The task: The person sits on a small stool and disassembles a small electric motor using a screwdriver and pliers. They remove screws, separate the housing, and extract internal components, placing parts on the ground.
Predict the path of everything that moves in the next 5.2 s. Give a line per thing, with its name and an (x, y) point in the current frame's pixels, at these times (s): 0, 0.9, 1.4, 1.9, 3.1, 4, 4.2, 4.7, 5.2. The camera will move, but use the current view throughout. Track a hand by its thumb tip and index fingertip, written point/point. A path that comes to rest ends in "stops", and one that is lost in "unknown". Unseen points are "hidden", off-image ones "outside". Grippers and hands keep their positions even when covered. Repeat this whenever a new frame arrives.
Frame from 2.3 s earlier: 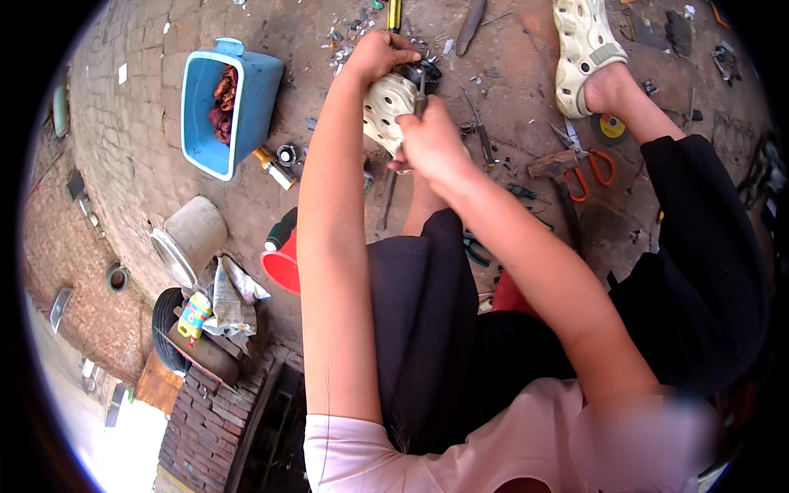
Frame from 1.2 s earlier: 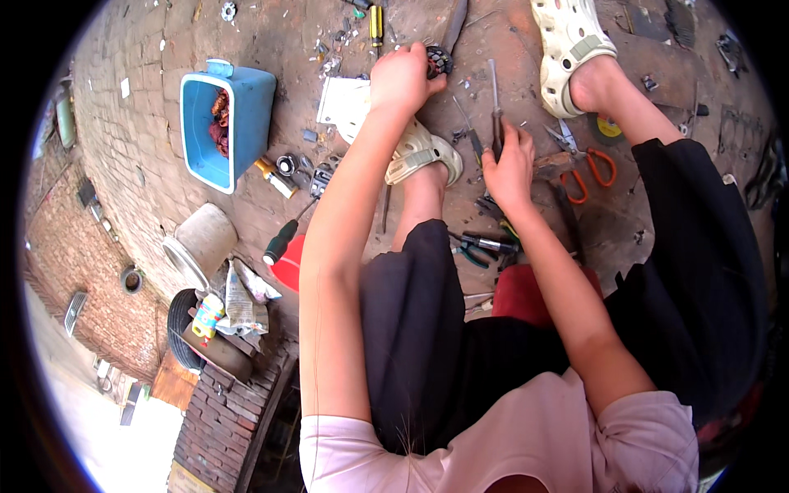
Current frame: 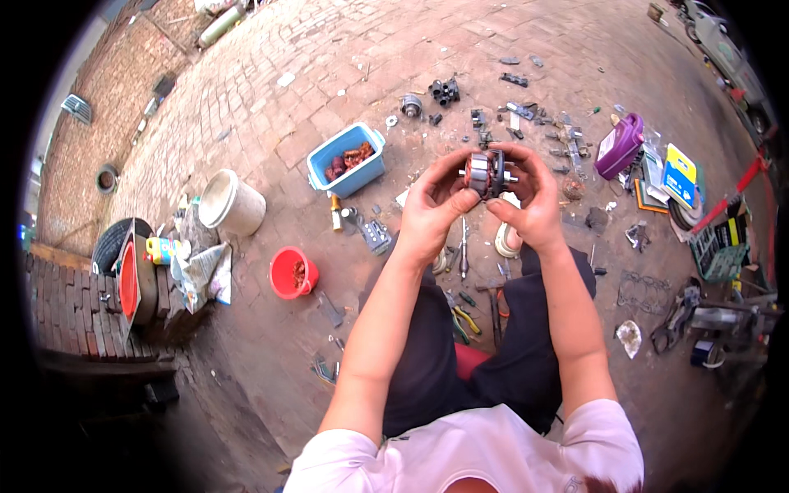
motor rotor with black end cap: (488, 174) (472, 167) (466, 165) (483, 171) (488, 167) (459, 165) (462, 163) (472, 163) (477, 169)
left hand: (472, 193)/(469, 153) (485, 193)/(451, 154) (479, 189)/(447, 152) (479, 196)/(473, 161) (492, 197)/(468, 158) (472, 185)/(442, 157) (473, 182)/(440, 155) (472, 176)/(454, 158) (471, 190)/(463, 154)
right hand: (483, 208)/(495, 148) (494, 170)/(473, 151) (493, 162)/(468, 153) (512, 149)/(468, 147) (510, 166)/(482, 138) (483, 161)/(468, 150) (490, 160)/(471, 143) (493, 168)/(478, 137) (482, 193)/(482, 144)

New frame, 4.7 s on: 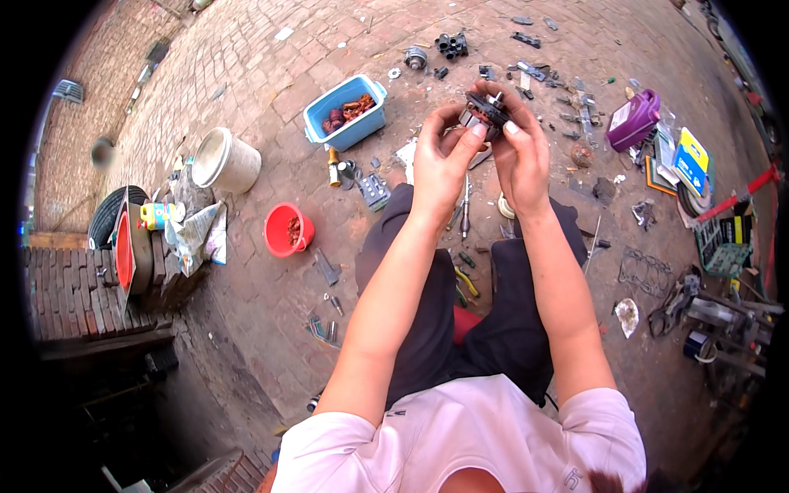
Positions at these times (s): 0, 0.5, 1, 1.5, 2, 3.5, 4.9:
motor rotor with black end cap: (485, 116) (491, 123) (491, 121) (473, 118) (478, 116) (455, 128) (434, 132)
left hand: (483, 130)/(463, 109) (482, 146)/(474, 104) (485, 146)/(469, 101) (470, 130)/(459, 108) (465, 122)/(455, 111) (428, 117)/(459, 106) (410, 113)/(433, 121)
right hand: (508, 123)/(492, 87) (496, 151)/(498, 94) (498, 151)/(499, 100) (493, 123)/(484, 102) (509, 116)/(481, 110) (498, 265)/(510, 262) (473, 285)/(476, 278)

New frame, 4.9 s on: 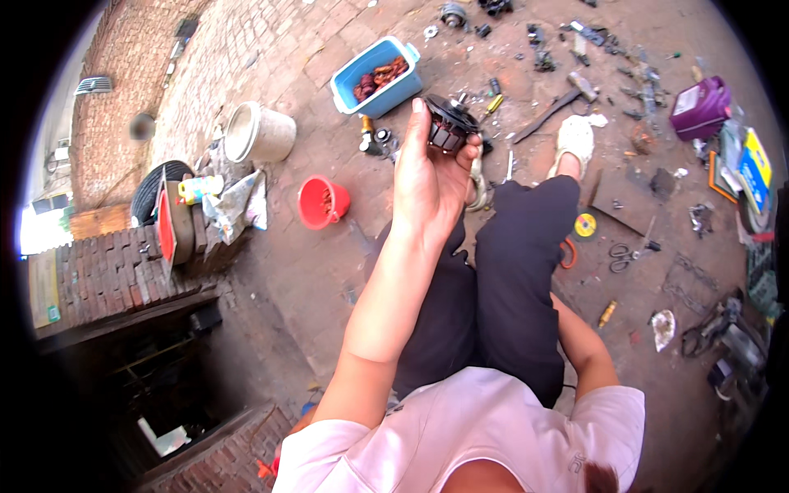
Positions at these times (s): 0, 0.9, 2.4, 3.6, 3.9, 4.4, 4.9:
motor rotor with black end cap: (450, 124) (600, 155) (596, 201) (626, 194) (621, 180) (642, 173) (623, 172)
green and yellow pliers: hidden (601, 282) (584, 292) (599, 297) (595, 289) (621, 288) (605, 280)
left hand: (417, 103)/(451, 109) (589, 135)/(590, 131) (590, 138)/(609, 183) (622, 162)/(608, 176) (619, 144)/(594, 162) (614, 142)/(605, 173) (625, 152)/(617, 136)
right hand: (510, 271)/(515, 264) (608, 319)/(592, 291) (567, 326)/(558, 337) (604, 336)/(580, 360) (615, 310)/(588, 347) (644, 306)/(612, 344) (628, 301)/(598, 328)

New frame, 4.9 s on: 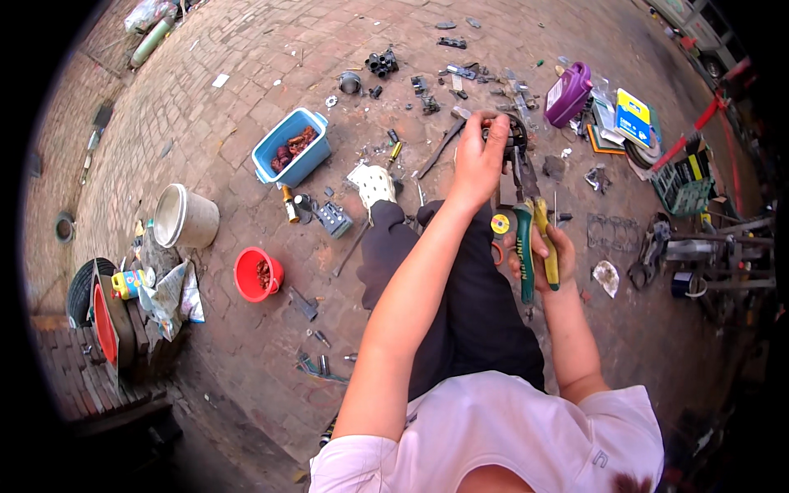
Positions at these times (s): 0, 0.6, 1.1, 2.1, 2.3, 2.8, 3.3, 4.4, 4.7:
motor rotor with black end cap: (510, 136) (491, 139) (479, 144) (488, 134) (503, 125) (497, 118) (472, 128) (471, 139) (477, 142)
green and yellow pliers: (531, 216) (514, 211) (499, 209) (519, 205) (530, 205) (514, 213) (527, 131) (511, 146) (512, 147)
left hand: (506, 119)/(498, 118) (484, 114)/(489, 127) (470, 108)/(474, 125) (463, 101)/(486, 115) (476, 108)/(492, 107) (505, 148)/(482, 93) (476, 163)/(453, 99) (482, 155)/(462, 125) (469, 146)/(462, 141)
right hand: (556, 221)/(546, 254) (527, 206)/(505, 213) (489, 244)/(509, 210) (523, 227)/(506, 222) (550, 226)/(517, 220) (529, 264)/(474, 213) (493, 148)/(508, 134) (480, 153)/(493, 138) (472, 154)/(495, 142)

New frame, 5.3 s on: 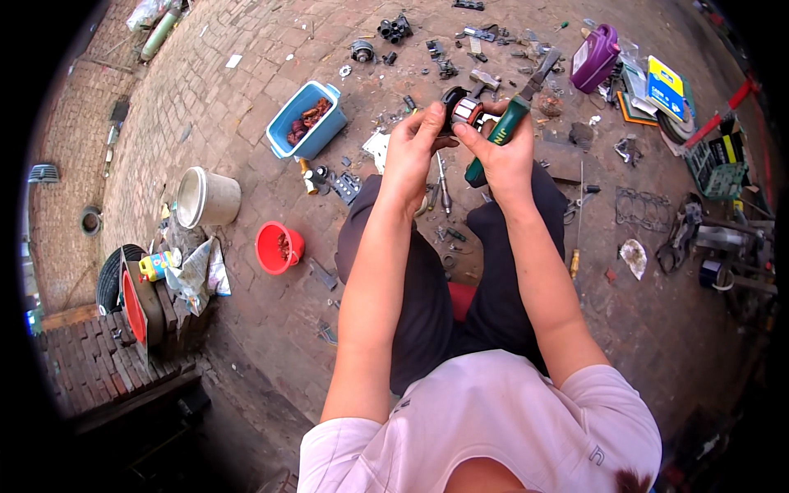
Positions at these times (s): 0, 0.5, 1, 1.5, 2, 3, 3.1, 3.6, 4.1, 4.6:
motor rotor with black end cap: (461, 111) (461, 109) (450, 113) (450, 113) (463, 106) (464, 109) (467, 111) (477, 121) (498, 171) (505, 181)
green and yellow pliers: (512, 117) (511, 117) (506, 116) (505, 116) (507, 117) (510, 117) (512, 116) (515, 115) (537, 124) (526, 126)
left hand: (436, 103)/(454, 112) (430, 101)/(453, 108) (412, 97)/(455, 112) (416, 98)/(453, 114) (456, 111)/(440, 92) (480, 136)/(457, 88) (481, 139)/(459, 89) (489, 158)/(466, 96) (497, 213)/(487, 122) (497, 239)/(493, 133)
right hand: (456, 128)/(491, 107) (455, 131)/(489, 106) (448, 137)/(486, 106) (450, 135)/(486, 106) (456, 134)/(487, 109) (479, 131)/(482, 114) (483, 133)/(481, 120) (506, 137)/(472, 117) (528, 191)/(489, 118) (529, 176)/(474, 138)

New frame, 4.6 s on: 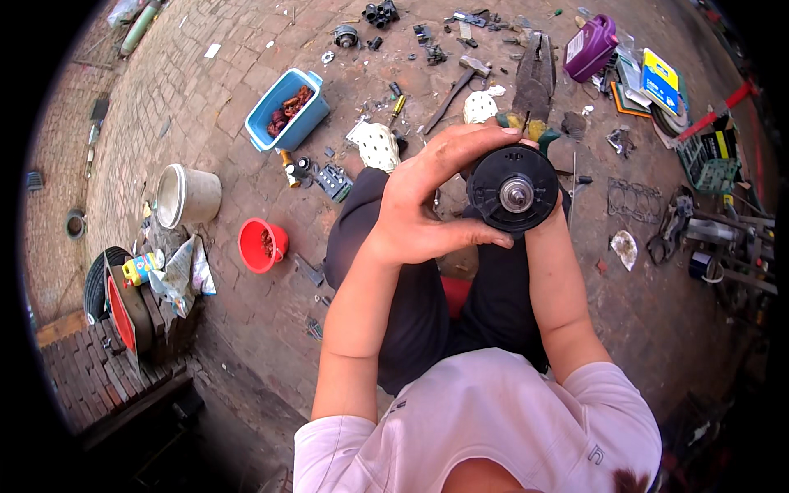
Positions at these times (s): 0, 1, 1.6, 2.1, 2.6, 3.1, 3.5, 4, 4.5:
motor rotor with black end cap: (513, 189) (488, 114) (434, 100) (398, 114) (398, 117) (397, 115) (373, 117) (383, 127) (413, 144)
green and yellow pliers: (530, 123) (523, 100) (481, 119) (472, 123) (474, 124) (462, 124) (440, 187) (442, 235) (467, 246)
left hand: (501, 250)/(501, 134) (526, 145)/(477, 78) (398, 77)/(447, 91) (349, 89)/(418, 91) (347, 91)/(424, 91) (360, 91)/(407, 109) (404, 124)/(369, 101) (405, 141)/(363, 114) (418, 165)/(401, 126)
right hand: (535, 179)/(471, 132) (515, 138)/(477, 105) (457, 114)/(458, 108) (442, 138)/(447, 126) (443, 144)/(448, 128) (437, 141)/(438, 132) (426, 194)/(432, 197) (432, 250)/(445, 242) (432, 157)/(431, 140)

